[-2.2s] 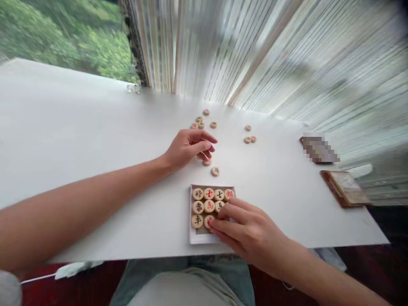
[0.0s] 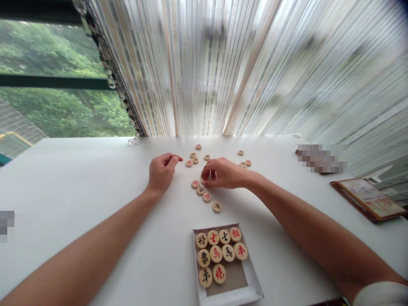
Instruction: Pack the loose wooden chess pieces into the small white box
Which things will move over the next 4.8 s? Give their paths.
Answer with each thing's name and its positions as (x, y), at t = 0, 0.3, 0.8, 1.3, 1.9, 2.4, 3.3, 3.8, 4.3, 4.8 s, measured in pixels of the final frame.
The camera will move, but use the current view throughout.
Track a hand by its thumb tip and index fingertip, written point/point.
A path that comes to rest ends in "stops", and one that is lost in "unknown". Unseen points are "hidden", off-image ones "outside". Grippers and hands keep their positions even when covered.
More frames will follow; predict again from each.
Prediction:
round wooden chess piece with red character: (205, 179) (212, 177) (212, 181) (212, 183) stops
left hand: (178, 158)/(182, 161) (185, 162)/(189, 166) (210, 185)/(211, 181) (212, 187)/(212, 184) (212, 188)/(214, 187) (212, 185)/(211, 180) (214, 191)/(216, 183) (215, 192)/(215, 182) (212, 187)/(213, 180) (217, 190)/(215, 185)
right hand: (206, 184)/(203, 182) (211, 184)/(211, 178) (211, 191)/(212, 181) (214, 188)/(212, 181) (213, 193)/(213, 185) (213, 188)/(210, 179) (213, 193)/(211, 184) (214, 194)/(208, 181) (214, 188)/(209, 182) (213, 188)/(211, 184)

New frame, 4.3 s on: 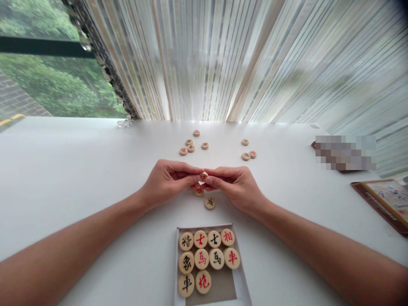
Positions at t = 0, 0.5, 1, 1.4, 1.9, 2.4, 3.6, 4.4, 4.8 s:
left hand: (204, 180)/(206, 172) (209, 184)/(207, 178) (207, 183)/(209, 171) (208, 189)/(211, 175) (206, 184)/(208, 175) (206, 182)/(206, 171) (207, 185)/(210, 173) (210, 189)/(213, 176) (208, 188)/(212, 178)
right hand: (205, 181)/(201, 173) (204, 182)/(203, 176) (205, 179)/(204, 168) (203, 184)/(198, 174) (203, 191)/(203, 169) (205, 186)/(208, 173) (206, 180)/(204, 184) (209, 177)/(209, 189) (199, 197)/(207, 190)

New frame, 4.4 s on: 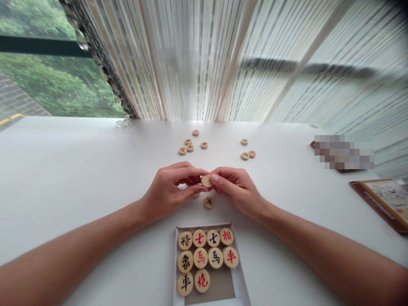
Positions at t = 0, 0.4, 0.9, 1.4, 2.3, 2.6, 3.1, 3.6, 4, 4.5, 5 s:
right hand: (208, 177)/(208, 189) (198, 197)/(206, 189) (203, 191)/(207, 191) (205, 184)/(208, 192) (202, 196)/(204, 187) (202, 196)/(205, 184) (209, 180)/(208, 187) (204, 193)/(207, 184) (204, 201)/(206, 182) (204, 191)/(206, 184) (210, 179)/(206, 185)

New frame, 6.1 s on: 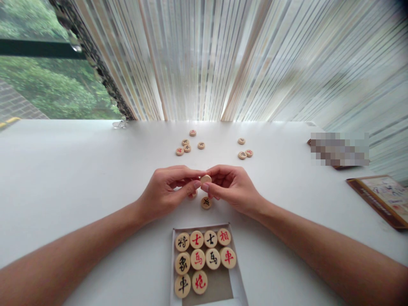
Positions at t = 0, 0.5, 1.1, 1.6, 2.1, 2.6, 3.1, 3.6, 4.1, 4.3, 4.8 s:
round wooden chess piece with red character: (206, 180) (204, 179) (202, 179) (201, 180) (204, 186) (215, 203) (208, 281) (205, 281) (203, 280) stops
left hand: (201, 186)/(209, 175) (202, 186)/(206, 175) (203, 185)/(203, 176) (198, 186)/(202, 179) (198, 188)/(205, 187) (189, 182)/(198, 177) (188, 183)/(199, 179) stops
right hand: (200, 200)/(201, 180) (200, 202)/(201, 178) (199, 202)/(201, 180) (198, 200)/(200, 178) (197, 203)/(199, 184) (206, 221)/(214, 203) (202, 299)/(206, 285) (203, 298)/(205, 286) (204, 292)/(202, 287) (203, 294)/(202, 287) (217, 278)/(218, 264)

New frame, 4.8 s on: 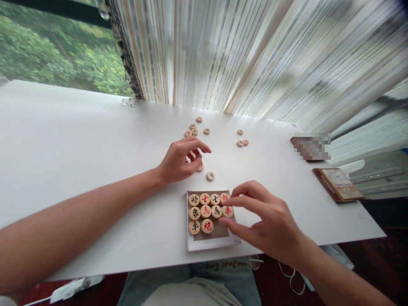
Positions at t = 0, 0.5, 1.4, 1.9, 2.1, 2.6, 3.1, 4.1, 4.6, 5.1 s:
round wooden chess piece with black character: (240, 144) (240, 144) (239, 144) (225, 146) (224, 142) (204, 141) (204, 142) (205, 141) (205, 141) (207, 145)
left hand: (199, 158)/(209, 155) (183, 130)/(187, 131) (184, 131)/(186, 135) (195, 144)/(198, 147) (194, 141)/(197, 144) (203, 147)/(203, 142) (203, 144)/(205, 146) (205, 144)/(205, 142) (205, 150)/(205, 138) (204, 154)/(209, 147)
right hand: (223, 215)/(225, 207) (256, 120)/(249, 124) (234, 144)/(237, 146) (220, 150)/(220, 148) (221, 143)/(217, 138) (202, 144)/(201, 141) (205, 147)/(203, 142) (207, 142)/(204, 140) (206, 145)/(202, 141) (204, 149)/(203, 150)

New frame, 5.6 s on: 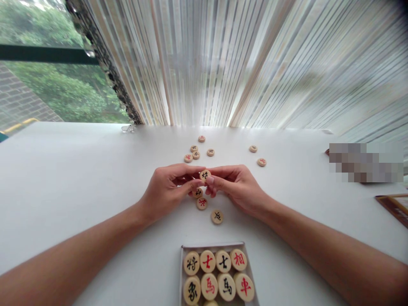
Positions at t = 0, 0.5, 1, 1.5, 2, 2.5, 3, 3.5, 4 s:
left hand: (206, 184)/(208, 171) (206, 189)/(215, 177) (205, 184)/(209, 171) (202, 187)/(216, 176) (207, 191)/(215, 176) (207, 187)/(211, 175) (204, 179)/(203, 168) stops
right hand: (206, 184)/(197, 177) (202, 188)/(205, 184) (205, 188)/(199, 180) (203, 192)/(206, 184) (203, 188)/(206, 186) (205, 184)/(202, 184) (203, 185)/(204, 168) (205, 184)/(204, 172) (204, 186)/(204, 168)

